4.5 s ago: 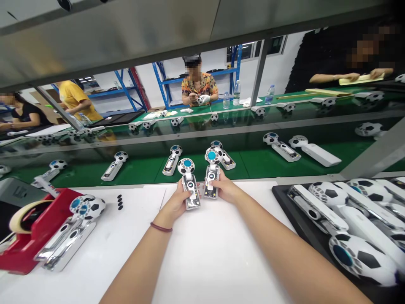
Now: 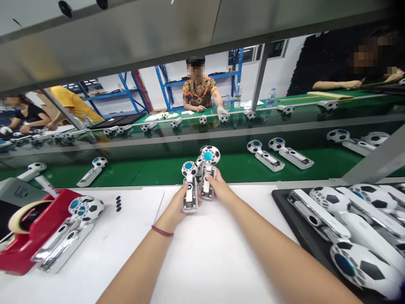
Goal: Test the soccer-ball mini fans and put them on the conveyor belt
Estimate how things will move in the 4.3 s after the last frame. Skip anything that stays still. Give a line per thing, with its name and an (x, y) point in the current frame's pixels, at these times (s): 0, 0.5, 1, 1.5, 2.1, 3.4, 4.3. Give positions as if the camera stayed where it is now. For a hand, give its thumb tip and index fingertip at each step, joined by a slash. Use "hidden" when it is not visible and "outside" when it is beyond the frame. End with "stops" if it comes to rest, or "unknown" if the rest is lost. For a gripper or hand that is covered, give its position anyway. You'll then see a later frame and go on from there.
left hand: (191, 182)/(195, 185) (195, 194)/(194, 181) stops
right hand: (205, 174)/(209, 167) (206, 183)/(209, 170) stops

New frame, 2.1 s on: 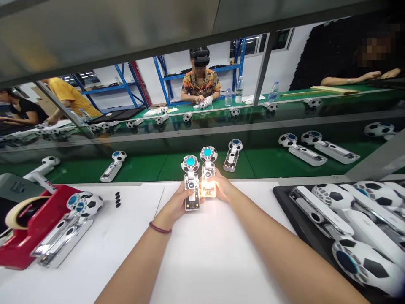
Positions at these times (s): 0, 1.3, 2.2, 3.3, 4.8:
soccer-ball mini fan: (191, 182) (192, 182) (191, 182) (191, 182) (123, 147)
left hand: (196, 190)/(195, 177) (197, 191)/(196, 176) (196, 192)/(193, 175) (197, 193)/(193, 177) (136, 153)/(131, 152)

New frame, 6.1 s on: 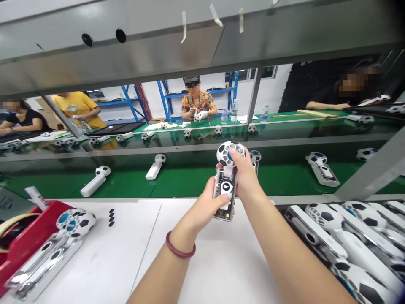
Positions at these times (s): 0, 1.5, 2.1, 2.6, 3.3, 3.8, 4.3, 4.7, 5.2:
soccer-ball mini fan: (227, 179) (232, 182) (225, 184) (267, 153) (257, 148) (299, 164) stops
soccer-ball mini fan: (96, 181) (96, 181) (96, 181) (96, 181) (96, 181) (96, 181) (153, 178) (215, 163) (232, 172)
left hand: (232, 194)/(226, 182) (236, 204)/(230, 183) (231, 214)/(233, 195) (210, 206)/(214, 167) unknown
right hand: (229, 148)/(231, 145) (248, 140)/(230, 148) (232, 167)/(214, 171) (280, 140)/(260, 137) (251, 154)/(249, 141) (243, 154)/(262, 144) (222, 154)/(230, 143) (231, 143)/(233, 140) (240, 142)/(236, 146)

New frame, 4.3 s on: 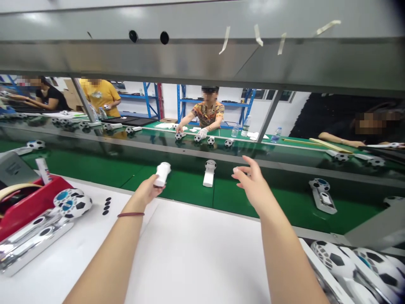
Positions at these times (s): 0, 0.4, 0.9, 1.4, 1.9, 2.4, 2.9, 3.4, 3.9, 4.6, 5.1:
soccer-ball mini fan: (162, 175) (236, 174) (251, 187) (250, 189) (256, 191) (269, 192) (271, 192) (269, 189) (270, 189) (246, 182) hidden
left hand: (161, 177)/(164, 179) (223, 205)/(229, 182) (235, 220)/(254, 214) (238, 218)/(252, 214) (239, 220)/(254, 219) (241, 223)/(260, 223) (243, 226)/(263, 222) (241, 227)/(260, 222) (242, 226)/(262, 225) (232, 214)/(247, 213) (217, 203)/(224, 193)
right hand: (236, 166)/(244, 156) (249, 157)/(249, 154) (258, 157)/(250, 161) (252, 157)/(253, 159) (259, 156)/(257, 158) (269, 154)/(261, 155) (272, 154)/(262, 155) (275, 154)/(263, 156) (277, 153)/(263, 155) (260, 156)/(250, 160) unknown

